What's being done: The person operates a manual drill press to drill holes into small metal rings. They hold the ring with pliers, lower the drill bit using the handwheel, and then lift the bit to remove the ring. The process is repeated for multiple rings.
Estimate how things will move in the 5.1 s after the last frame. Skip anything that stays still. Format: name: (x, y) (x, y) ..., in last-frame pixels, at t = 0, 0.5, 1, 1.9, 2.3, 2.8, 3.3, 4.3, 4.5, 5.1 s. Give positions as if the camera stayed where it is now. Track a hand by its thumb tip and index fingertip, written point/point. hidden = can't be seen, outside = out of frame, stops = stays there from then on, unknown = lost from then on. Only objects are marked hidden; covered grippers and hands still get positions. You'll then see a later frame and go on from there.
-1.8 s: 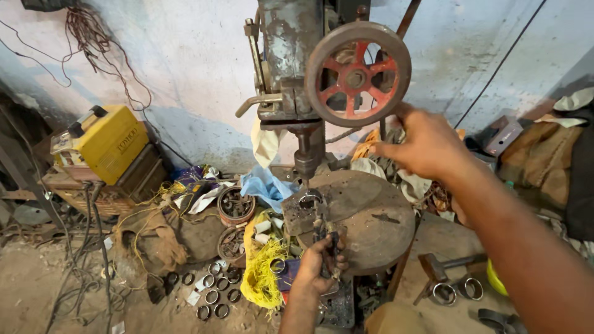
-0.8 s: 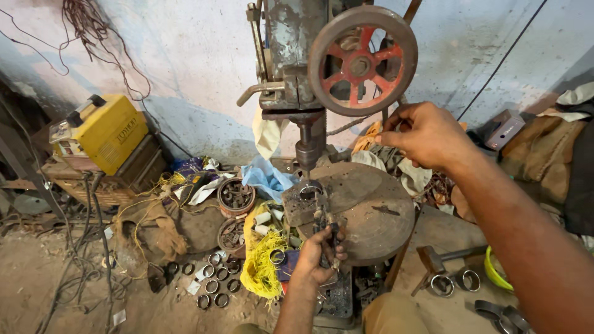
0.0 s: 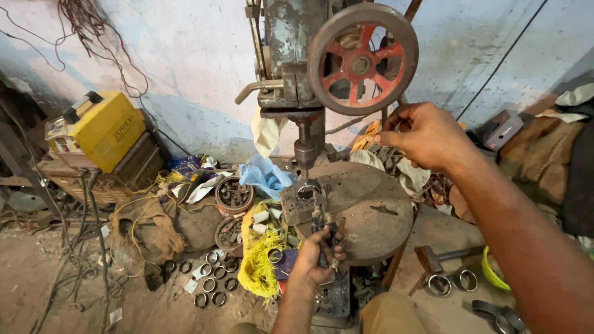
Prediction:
black-handled pliers: (324, 230) (329, 233) (337, 236) (352, 240) (358, 239) (364, 235) (366, 236) (359, 228) (369, 230) (376, 231)
steel ring: (307, 192) (312, 195) (321, 199) (338, 205) (343, 205) (349, 203) (351, 203) (346, 198) (356, 201) (363, 203)
drill press feed lever with black knobs: (403, 105) (406, 109) (412, 122) (428, 131) (433, 132) (438, 133) (440, 134) (424, 134) (436, 137) (441, 140)
left hand: (331, 219)/(340, 220) (333, 221)/(343, 223) (344, 223)/(354, 223) (359, 227)/(367, 230) (366, 227)/(377, 229) (371, 225)/(379, 227) (372, 226)/(381, 228) (370, 219)/(375, 219) (381, 223)/(383, 223) (386, 224)/(389, 223)
right hand: (377, 140)/(387, 137) (381, 143)/(391, 140) (392, 151)/(399, 146) (406, 160)/(414, 156) (414, 160)/(419, 155) (419, 160)/(424, 155) (421, 162)/(426, 157) (408, 158)/(414, 154) (418, 164)/(425, 162) (424, 166)/(432, 158)

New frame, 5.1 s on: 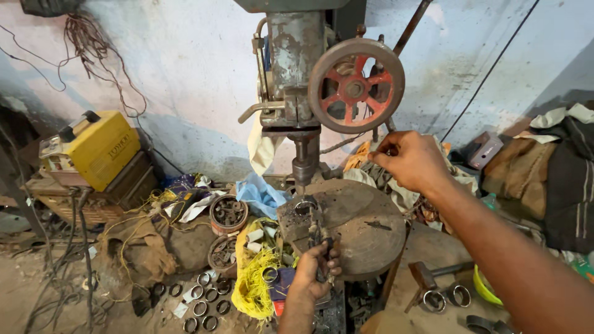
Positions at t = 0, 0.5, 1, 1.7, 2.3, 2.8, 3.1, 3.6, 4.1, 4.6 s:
black-handled pliers: (319, 241) (326, 242) (329, 242) (331, 240) (320, 241) (317, 242) (319, 250) (316, 246) (304, 239) (317, 251)
steel ring: (304, 207) (311, 209) (314, 209) (316, 207) (309, 207) (306, 208) (309, 214) (303, 212) (290, 209) (304, 217)
drill press feed lever with black knobs: (391, 127) (397, 130) (399, 130) (399, 132) (380, 144) (378, 149) (407, 147) (411, 131) (401, 103) (408, 76)
left hand: (331, 232)/(335, 232) (339, 234)/(342, 234) (340, 232)/(344, 234) (345, 233)/(352, 228) (334, 240)/(340, 231) (333, 238)/(340, 229) (336, 239)/(338, 241) (330, 235)/(333, 237) (314, 233)/(322, 228) (328, 248)/(335, 245)
right hand: (372, 158)/(383, 151) (373, 163)/(386, 158) (378, 170)/(383, 167) (380, 164)/(384, 162) (360, 161)/(367, 156) (358, 166)/(364, 159) (390, 181)/(403, 154) (423, 123)/(423, 125) (419, 83)/(422, 92) (438, 26)/(436, 48)

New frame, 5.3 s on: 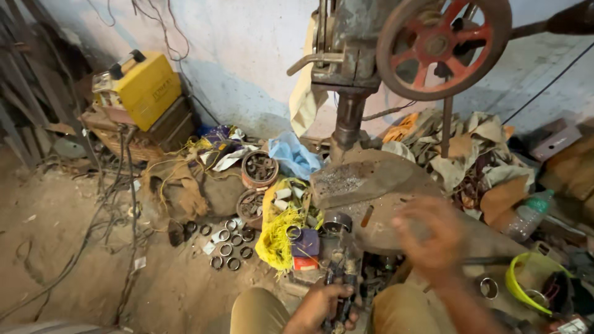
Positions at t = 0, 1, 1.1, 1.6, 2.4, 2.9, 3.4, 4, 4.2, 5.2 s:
black-handled pliers: (341, 272) outside outside outside outside outside outside outside outside outside
steel ring: (337, 224) (333, 287) (333, 288) (333, 295) (338, 296) (335, 300) (346, 299) (352, 308) (348, 301) outside
left hand: (353, 286)/(360, 282) outside outside outside outside outside outside outside outside outside
right hand: (397, 221)/(403, 215) (340, 299)/(347, 278) (343, 299)/(349, 280) (339, 306)/(344, 287) (339, 307)/(345, 292) (335, 311)/(343, 296) (347, 308)/(355, 295) (359, 295)/(356, 292) (366, 300)/(367, 304) outside/(341, 333)

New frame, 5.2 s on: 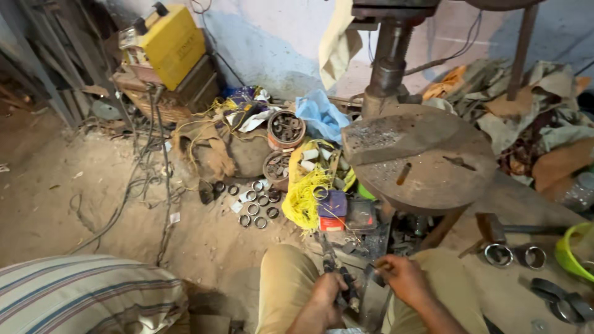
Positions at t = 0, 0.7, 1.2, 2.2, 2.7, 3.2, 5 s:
black-handled pliers: (334, 268) (329, 254) (334, 249) (338, 252) (344, 247) (349, 252) hidden
steel ring: (376, 274) (376, 240) (388, 222) (341, 210) (367, 242) (374, 247) (292, 159)
left hand: (350, 277)/(358, 269) (347, 258)/(345, 258) (356, 251)/(356, 252) (362, 248)/(363, 251) (365, 247)/(364, 249) (368, 251)/(366, 249) unknown
right hand: (370, 269)/(372, 260) (373, 234)/(377, 209) (402, 214)/(410, 181) (335, 195)/(329, 183) (360, 229)/(358, 219) (374, 229)/(369, 225) (328, 192)/(329, 188)

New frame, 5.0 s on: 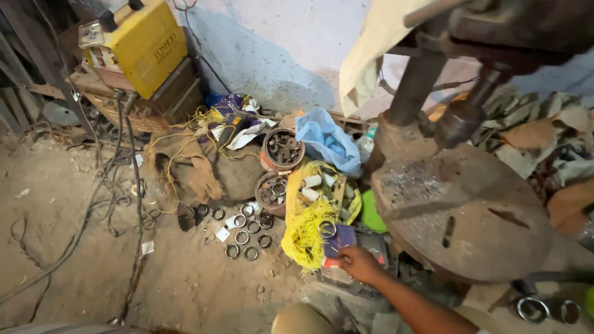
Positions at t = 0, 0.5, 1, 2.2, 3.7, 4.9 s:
black-handled pliers: hidden hidden (341, 311) outside outside outside
steel ring: (328, 229) (325, 227) (349, 269) (413, 291) (394, 290) (409, 295)
right hand: (330, 261)/(330, 253) (310, 254)/(311, 229) (355, 266)/(351, 253) (460, 331)/(447, 306) outside/(430, 297) (439, 315)/(427, 302)

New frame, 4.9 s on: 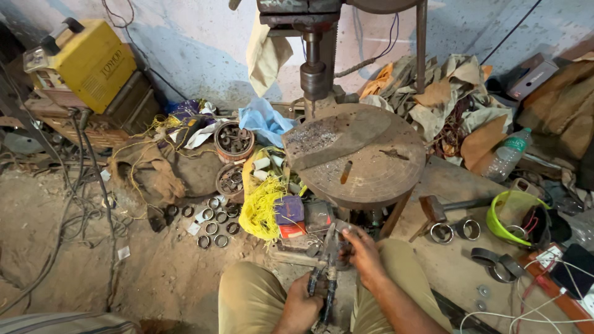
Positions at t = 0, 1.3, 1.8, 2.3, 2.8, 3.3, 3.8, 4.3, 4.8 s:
black-handled pliers: (325, 267) (302, 209) (307, 165) (315, 152) (314, 151) (314, 153) (314, 152) (313, 153) (311, 143)
steel ring: (342, 232) (315, 162) (319, 132) (322, 124) (323, 123) (322, 126) (322, 126) (323, 124) (323, 121)
left hand: (324, 292)/(332, 279) (313, 218)/(314, 204) (321, 153)/(323, 155) (328, 146)/(330, 150) (327, 148)/(330, 152) (327, 152)/(330, 155) (326, 151)/(332, 156) (328, 146)/(333, 150) (331, 131)/(336, 135)
right hand: (342, 228)/(338, 224) (379, 223)/(381, 202) outside outside outside outside outside outside outside

